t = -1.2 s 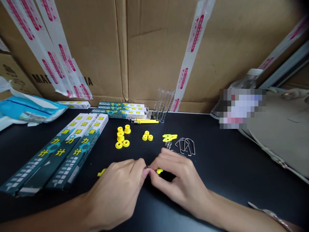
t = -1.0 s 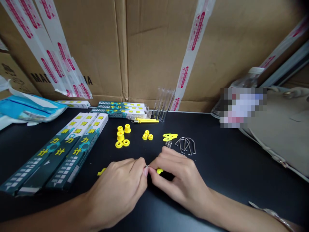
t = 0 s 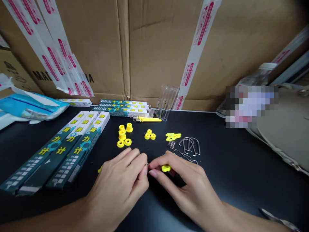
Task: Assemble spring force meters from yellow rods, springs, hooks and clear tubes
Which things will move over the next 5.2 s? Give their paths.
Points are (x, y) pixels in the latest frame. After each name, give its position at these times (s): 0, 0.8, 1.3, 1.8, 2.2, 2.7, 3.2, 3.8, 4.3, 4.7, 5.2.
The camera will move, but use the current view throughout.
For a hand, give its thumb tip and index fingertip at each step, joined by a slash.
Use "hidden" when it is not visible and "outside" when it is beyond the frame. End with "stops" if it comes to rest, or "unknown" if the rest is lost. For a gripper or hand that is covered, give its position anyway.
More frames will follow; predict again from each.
yellow rod with spring and hook: (100, 169) (99, 173) (136, 167) (141, 156) (119, 184) (117, 188) (140, 157) (139, 156) (130, 172) (122, 178) (126, 174)
flat yellow plastic hanger piece: (166, 168) (163, 160) (161, 152) (161, 152) (160, 151) (159, 150) (163, 155) (161, 156) (160, 157) (162, 157) (161, 155)
left hand: (142, 163)/(141, 181) (146, 162)/(150, 173) (146, 163)/(150, 169) (154, 157)/(151, 154) (164, 155)/(156, 153) (160, 154)/(151, 154) (157, 157)/(149, 154) (157, 153)/(147, 153) (155, 147)/(150, 147) (156, 155)/(149, 148) (155, 148)/(150, 148)
right hand: (154, 171)/(150, 172) (153, 163)/(151, 170) (161, 158)/(150, 148) (161, 156)/(154, 153) (160, 155)/(152, 157) (158, 152)/(151, 157) (159, 155)/(149, 156) (159, 158)/(151, 160) (158, 159)/(149, 161) (160, 159)/(149, 154) (160, 159)/(149, 155)

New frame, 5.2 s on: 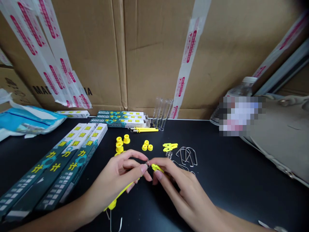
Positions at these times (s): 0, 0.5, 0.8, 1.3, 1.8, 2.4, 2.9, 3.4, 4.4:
yellow rod with spring and hook: (124, 191) (125, 187) (125, 188) (124, 189) (123, 192) (123, 195) (119, 191) (109, 210) (129, 178)
left hand: (152, 163)/(147, 161) (149, 159)/(148, 166) (151, 160)/(147, 166) (150, 163)/(148, 167) (150, 162)/(147, 166) (153, 170)/(148, 161) (150, 164)/(149, 180) (143, 165)/(142, 186) (141, 166)/(139, 172)
right hand: (158, 174)/(146, 170) (157, 176)/(146, 173) (157, 178)/(146, 173) (156, 178)/(145, 173) (155, 179)/(144, 174) (155, 173)/(146, 172) (154, 171)/(144, 172) (154, 168)/(143, 170) (151, 168)/(149, 172)

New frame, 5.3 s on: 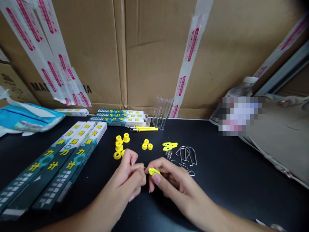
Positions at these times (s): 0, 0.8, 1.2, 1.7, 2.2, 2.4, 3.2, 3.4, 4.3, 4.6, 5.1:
yellow rod with spring and hook: hidden (116, 215) (140, 175) (146, 170) (139, 172) (133, 179) (131, 180) (131, 181) (137, 178) (138, 179) (142, 176)
flat yellow plastic hanger piece: (154, 172) (167, 170) (167, 165) (168, 167) (167, 168) (168, 170) (166, 171) (166, 170) (164, 175) (164, 176) (165, 178)
left hand: (146, 166)/(134, 169) (154, 168)/(150, 172) (154, 174)/(152, 178) (152, 169)/(148, 171) (149, 170)/(147, 169) (150, 173)/(148, 171) (147, 174)/(147, 176) (148, 173)/(147, 175) (150, 179)/(147, 175) (150, 177)/(147, 176) (147, 174)/(149, 179)
right hand: (150, 172)/(145, 179) (152, 172)/(150, 177) (152, 166)/(150, 172) (151, 167)/(147, 171) (149, 168)/(147, 171) (149, 171)/(147, 174) (150, 169)/(148, 175) (151, 169)/(148, 175) (153, 173)/(151, 181) stops

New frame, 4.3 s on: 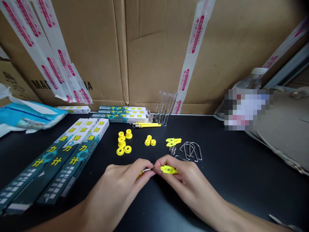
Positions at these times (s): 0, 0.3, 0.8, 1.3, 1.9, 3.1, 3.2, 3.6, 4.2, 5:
yellow rod with spring and hook: (141, 173) (142, 174) (146, 172) (140, 174) (135, 175) (141, 173) stops
left hand: (155, 174)/(151, 171) (155, 172)/(151, 171) (151, 169)/(153, 174) (145, 170)/(151, 173) (148, 168)/(148, 170) (153, 172)/(150, 167) stops
right hand: (158, 169)/(155, 176) (157, 169)/(154, 177) (158, 171)/(155, 178) (158, 172)/(155, 170) (161, 169)/(155, 175) (156, 168)/(152, 175) (156, 169)/(150, 174) (157, 168)/(150, 172) (156, 172)/(150, 169) (157, 171)/(150, 170)

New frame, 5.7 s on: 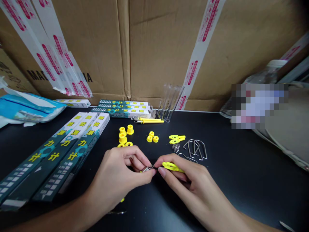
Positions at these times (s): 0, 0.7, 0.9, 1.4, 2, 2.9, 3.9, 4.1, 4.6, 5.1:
yellow rod with spring and hook: (142, 171) (142, 171) (142, 172) (141, 171) (142, 171) (141, 170) (143, 171) (132, 186) (155, 162) (157, 164)
flat yellow plastic hanger piece: (172, 167) (172, 164) (172, 165) (169, 167) (172, 165) (170, 168) (173, 160) (175, 155) (176, 156) (178, 157)
left hand: (154, 171)/(149, 171) (152, 168)/(149, 163) (151, 169)/(148, 165) (149, 169)/(144, 165) (149, 168)/(145, 164) (147, 169)/(145, 165) (160, 169)/(157, 160) (157, 162)/(156, 157) (159, 165)/(160, 165) (157, 167)/(163, 176)
right hand: (160, 168)/(153, 169) (157, 163)/(154, 169) (157, 165)/(153, 172) (155, 167)/(150, 176) (156, 164)/(149, 166) (155, 165)/(148, 168) (156, 158)/(153, 166) (156, 155)/(154, 161) (159, 156)/(154, 163) (161, 154)/(158, 167)

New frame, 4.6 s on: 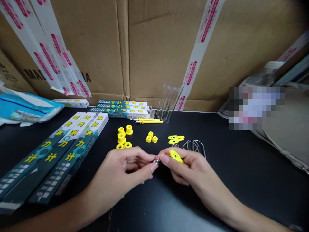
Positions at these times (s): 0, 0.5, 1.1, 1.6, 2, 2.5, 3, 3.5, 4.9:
yellow rod with spring and hook: (154, 162) (156, 164) (136, 173) (130, 172) (128, 172) (143, 172) (142, 171) (147, 165) (136, 181)
flat yellow plastic hanger piece: (176, 157) (177, 158) (184, 160) (182, 160) (178, 165) (169, 175) (169, 175) hidden (170, 154)
left hand: (158, 166)/(160, 166) (156, 168)/(162, 177) (152, 165)/(158, 162) (153, 166)/(161, 162) (158, 168)/(164, 165) (172, 195)/(186, 190) (172, 195)/(188, 187) (171, 193)/(181, 186) (158, 156)/(160, 158)
right hand: (158, 157)/(153, 164) (160, 154)/(158, 168) (159, 156)/(155, 161) (162, 155)/(159, 162) (161, 166)/(164, 179) (168, 192)/(174, 192) (168, 214)/(175, 195) (170, 190)/(174, 197) (171, 159)/(167, 162)

